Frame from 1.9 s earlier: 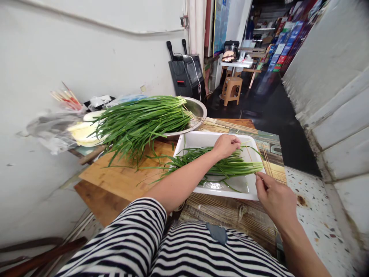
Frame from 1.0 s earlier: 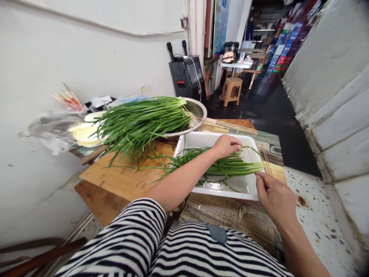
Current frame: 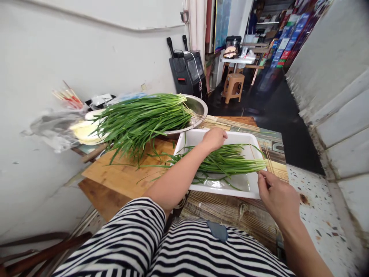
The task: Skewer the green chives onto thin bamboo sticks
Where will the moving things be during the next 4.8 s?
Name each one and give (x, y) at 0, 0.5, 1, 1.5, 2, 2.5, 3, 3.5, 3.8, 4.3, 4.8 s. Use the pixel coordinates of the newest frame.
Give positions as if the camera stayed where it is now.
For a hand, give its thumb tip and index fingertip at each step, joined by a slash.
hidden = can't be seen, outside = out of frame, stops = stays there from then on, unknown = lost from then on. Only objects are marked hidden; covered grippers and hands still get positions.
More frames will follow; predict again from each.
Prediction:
left hand: (226, 138)/(229, 138) (232, 148)/(231, 147) (238, 141)/(241, 140) (241, 140)/(244, 138) (241, 140)/(245, 139) (241, 141)/(245, 139) (242, 143)/(245, 142) (239, 146)/(242, 149) (231, 149)/(229, 148) (232, 141)/(236, 137) (235, 150)/(239, 149)

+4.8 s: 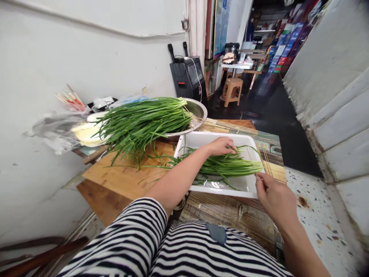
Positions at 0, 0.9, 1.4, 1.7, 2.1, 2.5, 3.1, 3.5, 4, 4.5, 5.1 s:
left hand: (234, 152)/(237, 152) (242, 146)/(241, 144) (240, 144)/(240, 143) (241, 145)/(240, 142) (241, 146)/(242, 143) (245, 152)/(248, 150) (227, 152)/(226, 151) (229, 148)/(228, 149) (230, 149)/(230, 150) (240, 141)/(241, 142) (240, 144)/(242, 140)

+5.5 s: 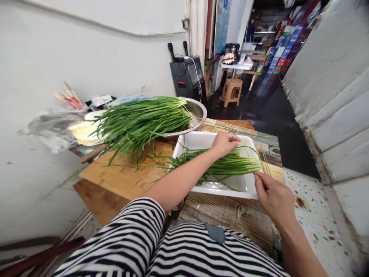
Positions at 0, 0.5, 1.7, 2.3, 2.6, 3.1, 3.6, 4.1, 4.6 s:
left hand: (239, 144)/(240, 141) (242, 147)/(244, 144) (240, 164)/(242, 161) (234, 144)/(237, 141) (235, 143)/(239, 140) (237, 142)/(243, 139) stops

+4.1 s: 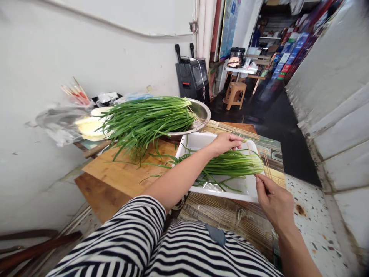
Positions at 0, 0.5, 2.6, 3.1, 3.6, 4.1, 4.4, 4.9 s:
thin bamboo skewer: (254, 172) (254, 172) hidden (347, 141) (292, 168) (257, 188) (257, 187) (255, 173)
bunch of skewered green chives: (228, 165) (228, 165) hidden (308, 123) (255, 152) (227, 178) (229, 179) (227, 170)
left hand: (241, 143)/(246, 140) (242, 144)/(246, 141) (202, 166)/(208, 162) (198, 178)/(205, 183) (187, 159)/(187, 163) (237, 160)/(239, 162) (234, 168)/(233, 167) (239, 148)/(241, 148)

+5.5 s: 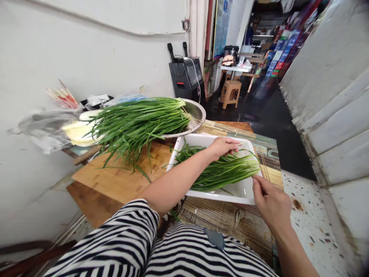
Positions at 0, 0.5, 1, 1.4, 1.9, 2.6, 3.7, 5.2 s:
thin bamboo skewer: (253, 173) (253, 174) (255, 174) (253, 201) (253, 193) (258, 182) (259, 182) (257, 185)
bunch of skewered green chives: (224, 172) (225, 172) (226, 170) (223, 182) (223, 180) (227, 176) stops
left hand: (238, 146)/(242, 144) (239, 147)/(243, 145) (241, 155)/(248, 154) (228, 168)/(229, 164) (230, 164)/(232, 165) (240, 152)/(242, 150) (243, 162)/(248, 162) (242, 153)/(245, 150)
right hand: (256, 182)/(253, 176) (256, 182)/(254, 177) (258, 182)/(257, 176) (255, 206)/(249, 202) (256, 201)/(252, 195) (261, 188)/(257, 183) (262, 188)/(259, 183) (261, 191)/(256, 186)

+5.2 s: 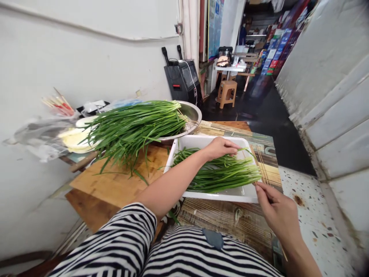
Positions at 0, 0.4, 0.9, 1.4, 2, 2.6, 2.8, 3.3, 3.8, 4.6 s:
thin bamboo skewer: (254, 182) (254, 182) (254, 182) (255, 182) (245, 197) (240, 205) (254, 186) (256, 182) stops
bunch of skewered green chives: (223, 175) (223, 175) (223, 175) (223, 175) (215, 178) (211, 183) (224, 175) stops
left hand: (238, 151)/(241, 149) (238, 149)/(239, 148) (238, 148)/(239, 150) (239, 150)/(242, 150) (234, 160)/(234, 159) (230, 181)/(231, 179) (233, 155)/(234, 154) (236, 148)/(239, 149) (238, 149)/(241, 148) (238, 149)/(242, 149)
right hand: (257, 188)/(253, 184) (258, 188)/(254, 184) (258, 188)/(254, 183) (258, 189)/(254, 184) (247, 205)/(241, 195) (244, 213)/(236, 203) (258, 193)/(252, 188) (259, 187)/(256, 182) stops

